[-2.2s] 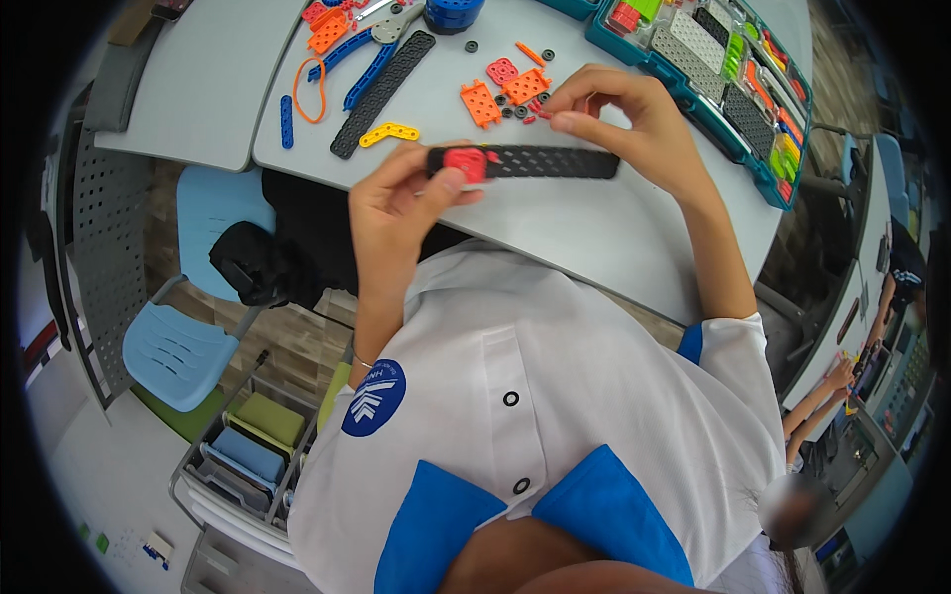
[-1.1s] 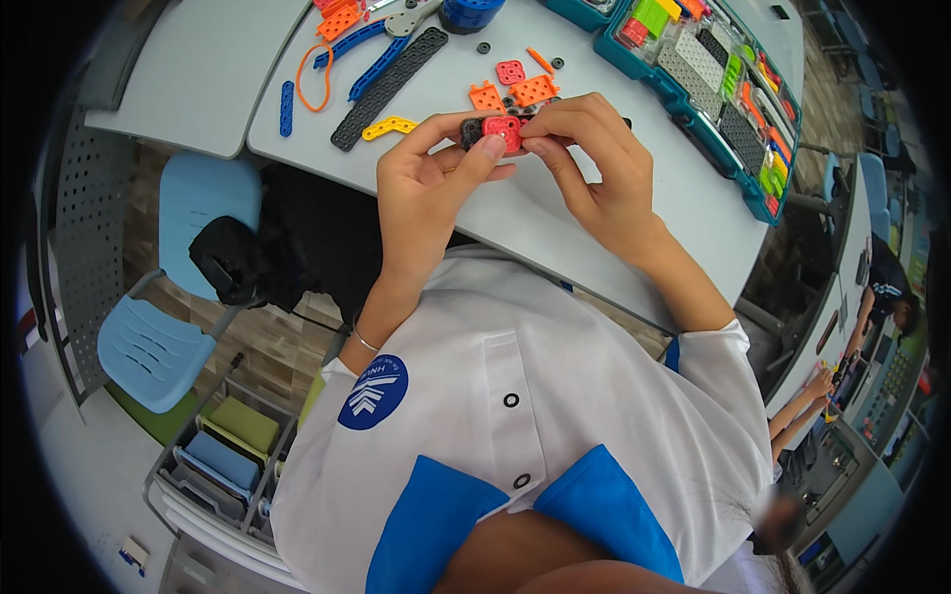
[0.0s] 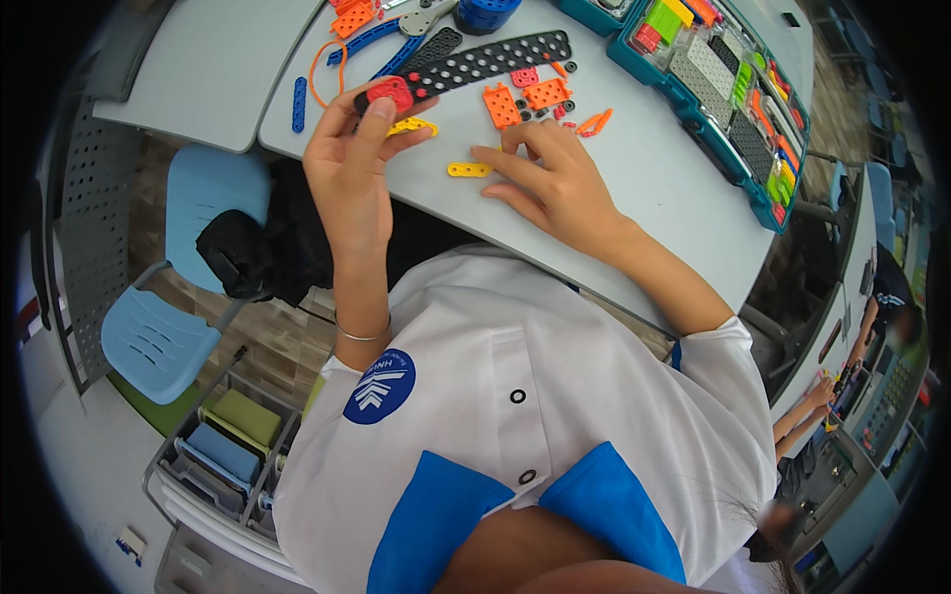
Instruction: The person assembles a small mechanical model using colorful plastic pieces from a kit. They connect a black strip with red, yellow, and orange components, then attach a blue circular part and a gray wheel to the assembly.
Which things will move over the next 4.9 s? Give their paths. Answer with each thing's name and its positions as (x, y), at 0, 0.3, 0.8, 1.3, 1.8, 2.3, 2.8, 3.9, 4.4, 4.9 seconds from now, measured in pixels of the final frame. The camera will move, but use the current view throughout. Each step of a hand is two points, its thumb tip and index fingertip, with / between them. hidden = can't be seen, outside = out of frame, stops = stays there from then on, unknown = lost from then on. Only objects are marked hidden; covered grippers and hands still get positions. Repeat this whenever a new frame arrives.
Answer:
black perforated strip with red square plate: (467, 67) (519, 86) (567, 129) (570, 126) (584, 156) (566, 202) (561, 201) (554, 168) (553, 166) (545, 205)
yellow angled beam: (475, 169) (523, 183) (596, 111) (612, 128) (603, 144) (581, 170) (574, 170) (524, 146) (534, 138) (556, 169)
orange hinge plate: (545, 94) (545, 94) (545, 94) (545, 94) (545, 94) (545, 94) (545, 94) (545, 94) (541, 93) (573, 141)
left hand: (387, 98)/(395, 81) (442, 103)/(449, 85) (525, 129)/(529, 112) (532, 128)/(535, 112) (529, 127)/(544, 120) (538, 129)/(553, 141) (548, 141)/(560, 147) (518, 178)/(511, 148) (506, 157)/(512, 139) (517, 145)/(535, 150)
right hand: (499, 192)/(490, 165) (530, 193)/(528, 165) (590, 133)/(598, 104) (603, 137)/(596, 113) (608, 127)/(585, 117) (580, 163)/(593, 167) (573, 163)/(587, 168) (586, 180)/(581, 165) (568, 109)/(567, 80) (592, 147)/(587, 118)

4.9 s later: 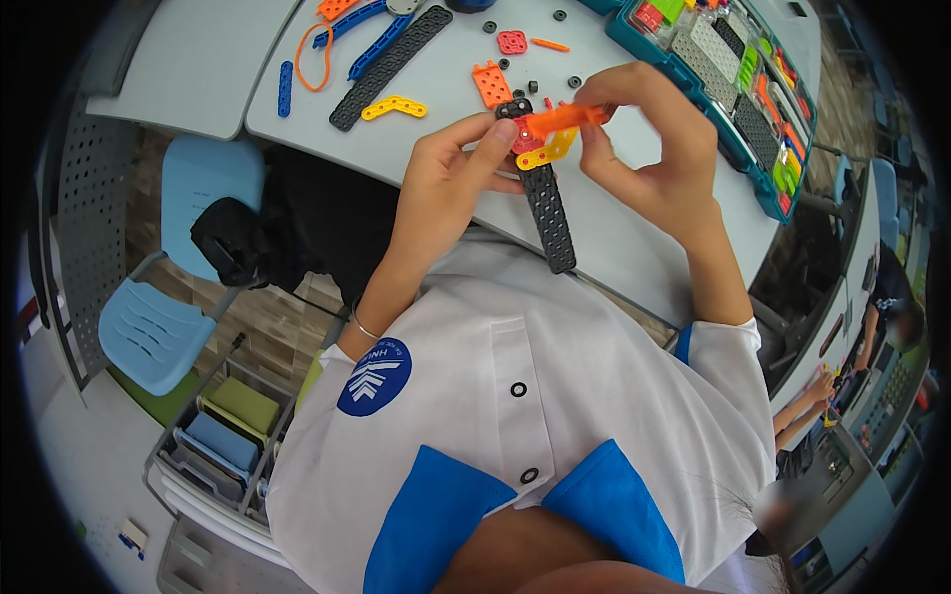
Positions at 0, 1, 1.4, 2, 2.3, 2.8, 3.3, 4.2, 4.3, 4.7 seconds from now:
black perforated strip with red square plate: (539, 187) (515, 206) (527, 130) (503, 186) (499, 183) (411, 106) (415, 90) (427, 78) (428, 76) (443, 72)
yellow angled beam: (551, 150) (550, 166) (548, 164) (509, 204) (507, 198) (379, 72) (377, 54) (409, 39) (411, 37) (437, 35)
orange hinge plate: (566, 119) (551, 119) (562, 126) (537, 190) (531, 177) (323, 79) (317, 67) (351, 33) (353, 27) (386, 24)
orange hinge plate: (492, 85) (492, 85) (492, 85) (492, 85) (492, 85) (491, 86) (527, 66) (518, 137) stops
left hand: (509, 125)/(529, 130) (536, 148)/(537, 132) (553, 148)/(541, 140) (568, 228)/(514, 176) (564, 206)/(519, 155) (296, 90)/(369, 50) (414, 93)/(347, 63) (433, 92)/(349, 53) (434, 91)/(369, 51) (449, 87)/(474, 78)
right hand: (589, 127)/(582, 95) (571, 131)/(565, 113) (560, 140)/(560, 111) (557, 224)/(548, 173) (548, 204)/(536, 155) (510, 118)/(505, 89) (557, 86)/(550, 72) (566, 151)/(551, 135) (564, 153)/(551, 137) (557, 159)/(550, 140)

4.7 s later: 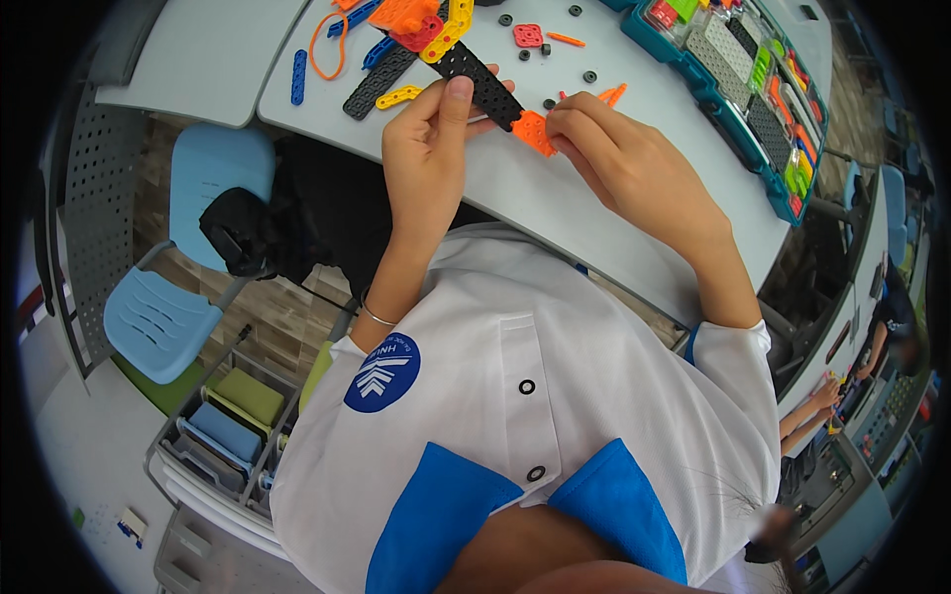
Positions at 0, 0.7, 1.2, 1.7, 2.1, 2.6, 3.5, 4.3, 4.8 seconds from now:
black perforated strip with red square plate: (459, 62) (455, 61) (476, 57) (550, 183) (421, 93) (430, 91) (432, 87) (444, 100) (441, 91)
yellow angled beam: (453, 25) (446, 22) (473, 20) (602, 178) (375, 59) (394, 59) (392, 57) (419, 62) (417, 53)
orange hinge plate: (403, 13) (389, 9) (500, 130) (590, 263) (306, 81) (327, 64) (324, 64) (363, 78) (356, 68)
orange hinge plate: (535, 132) (528, 136) (536, 140) (537, 132) (538, 126) (538, 135) (559, 121) (542, 145) (543, 142)
left hand: (465, 76)/(490, 70) (458, 74)/(487, 65) (524, 117)/(503, 72) (547, 158)/(526, 83) (482, 84)/(509, 81) (520, 122)/(522, 93) (494, 89)/(523, 82) (496, 99)/(529, 96) (494, 94)/(528, 90)
right hand: (572, 152)/(564, 133) (571, 158)/(565, 139) (573, 160)/(565, 142) (568, 155)/(560, 131) (577, 146)/(568, 128) (575, 154)/(559, 130) (553, 139)/(543, 101) (545, 156)/(538, 130) (547, 149)/(540, 123)

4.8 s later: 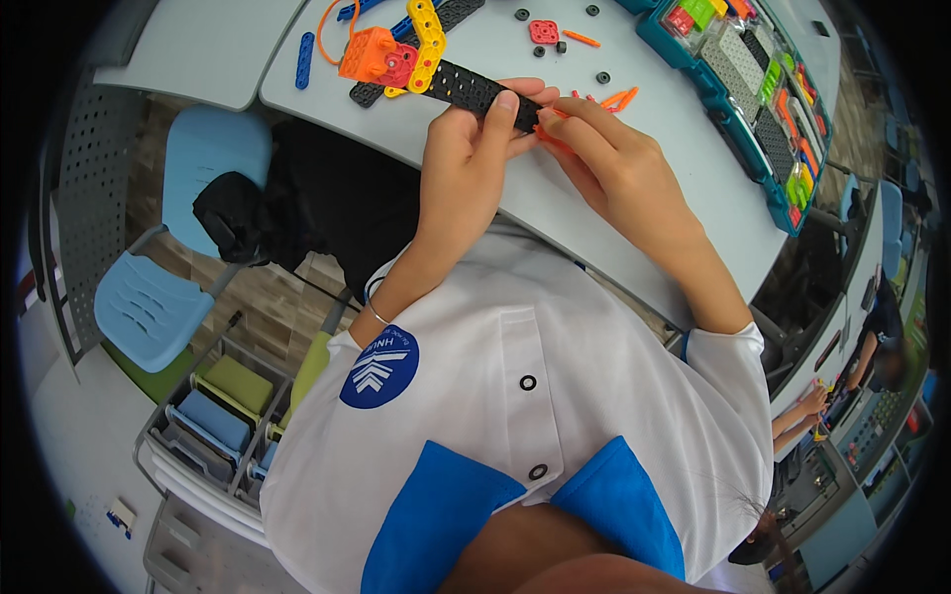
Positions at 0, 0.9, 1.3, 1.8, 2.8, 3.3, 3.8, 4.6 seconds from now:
black perforated strip with red square plate: (453, 83) (461, 93) (467, 113) (526, 122) (527, 118) (526, 117) (526, 132) (524, 143)
yellow angled beam: (431, 43) (436, 52) (413, 85) (485, 99) (487, 101) (486, 99) (490, 106) (505, 100)
orange hinge plate: (367, 55) (374, 69) (344, 116) (436, 127) (443, 135) (440, 133) (443, 132) (480, 126)
orange hinge plate: (553, 141) (552, 144) (584, 137) (618, 135) (616, 138) (614, 136) (611, 154) hidden
thin orange peg: (581, 39) (581, 39) (581, 39) (581, 39) (581, 39) (581, 39) (581, 39) (512, 122)
left hand: (507, 90)/(541, 87) (518, 98)/(550, 93) (526, 111)/(557, 92) (458, 150)/(445, 99) (477, 156)/(462, 98) (475, 151)/(458, 97) (467, 139)/(455, 104) (480, 153)/(471, 105)
right hand: (556, 148)/(552, 122) (550, 151)/(551, 129) (568, 148)/(577, 107) (598, 149)/(611, 115) (600, 147)/(609, 111) (599, 146)/(609, 111) (619, 117)/(626, 80) (527, 133)/(526, 115)

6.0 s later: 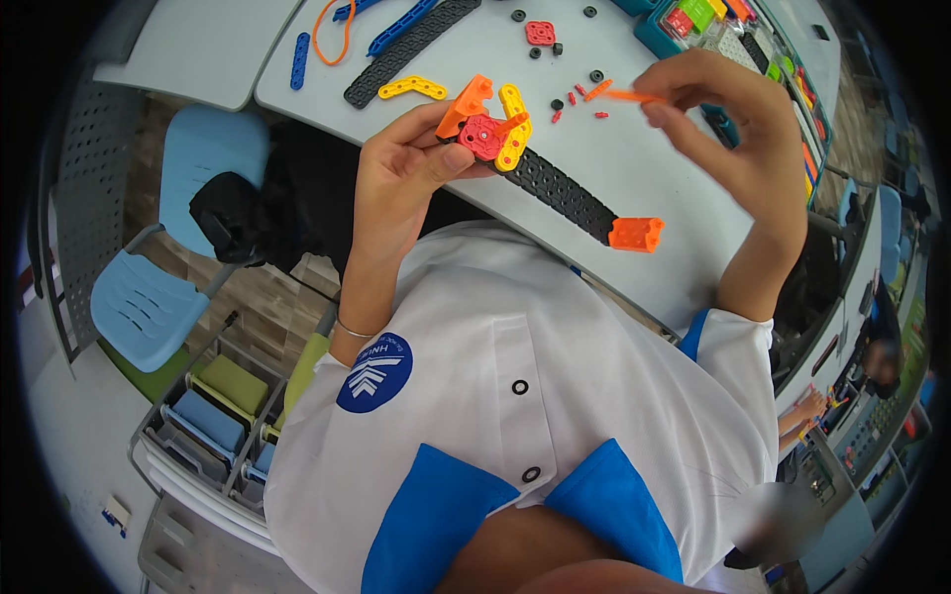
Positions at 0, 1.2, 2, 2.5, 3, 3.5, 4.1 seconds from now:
black perforated strip with red square plate: (535, 175) (571, 150) (513, 182) (506, 195) (483, 223) (500, 218) (507, 166)
yellow angled beam: (516, 126) (512, 100) (501, 126) (513, 119) (480, 149) (493, 149) (495, 85)
orange hinge plate: (465, 107) (512, 141) (440, 101) (469, 104) (499, 100) (507, 98) (426, 86)
orange hinge plate: (636, 235) hidden (562, 269) (555, 267) (500, 267) (518, 270) (561, 240)
thin orange peg: (513, 122) hidden (473, 129) (499, 136) (505, 133) (517, 133) (462, 111)
thin orange peg: (630, 97) (552, 145) (448, 123) (484, 132) (495, 127) (505, 126) (435, 109)
thin orange peg: (597, 91) hidden (589, 91) (556, 97) (553, 118) (559, 122) hidden
left hand: (462, 153)/(464, 101) (514, 174)/(498, 117) (460, 124)/(488, 92) (521, 141)/(504, 107) (520, 138)/(514, 117) (533, 136)/(525, 120) (492, 103)/(485, 88)
right hand: (652, 111)/(640, 89) (544, 166)/(558, 143) (600, 91)/(597, 75) (577, 112)/(569, 95) (552, 130)/(561, 117) (559, 132)/(568, 116) (526, 177)/(537, 134)

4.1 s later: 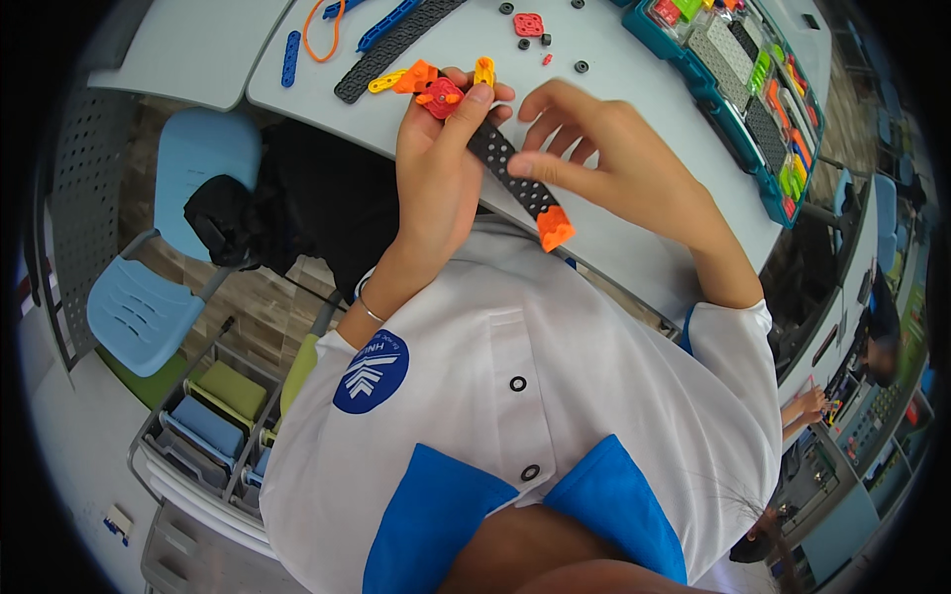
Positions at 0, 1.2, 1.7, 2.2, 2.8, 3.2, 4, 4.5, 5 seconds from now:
black perforated strip with red square plate: (498, 154) (647, 75) (653, 75) (663, 77) (686, 81) stops
yellow angled beam: (484, 74) (615, 42) (626, 57) hidden hidden hidden hidden hidden (637, 45)
orange hinge plate: (416, 77) (558, 47) (585, 56) stops
orange hinge plate: (554, 227) (713, 137) (689, 141) (693, 136) (701, 129) stops
thin orange peg: (452, 99) (594, 55) (611, 67) hidden hidden hidden hidden hidden hidden
thin orange peg: (425, 99) (574, 61) (594, 66) hidden hidden hidden hidden hidden hidden
thin metal axle: hidden hidden outside outside outside outside (493, 74) (511, 84) (517, 128)
small dark gray wheel: (545, 40) (545, 40) (545, 40) (545, 40) (545, 40) (545, 40) (542, 56) (543, 71) (527, 124)
left hand: (482, 92)/(475, 77) (388, 107)/(381, 68) (409, 101)/(403, 79) (344, 56)/(335, 47) outside outside (462, 95)/(454, 84) (480, 104)/(475, 90) (509, 139)/(505, 127)
right hand: (518, 165)/(528, 122) (678, 94)/(681, 89) (687, 106)/(693, 98) (579, 64)/(580, 25) (548, 86)/(543, 52) (584, 67)/(582, 37) (553, 76)/(551, 56) (554, 84)/(543, 67) (537, 138)/(530, 119)

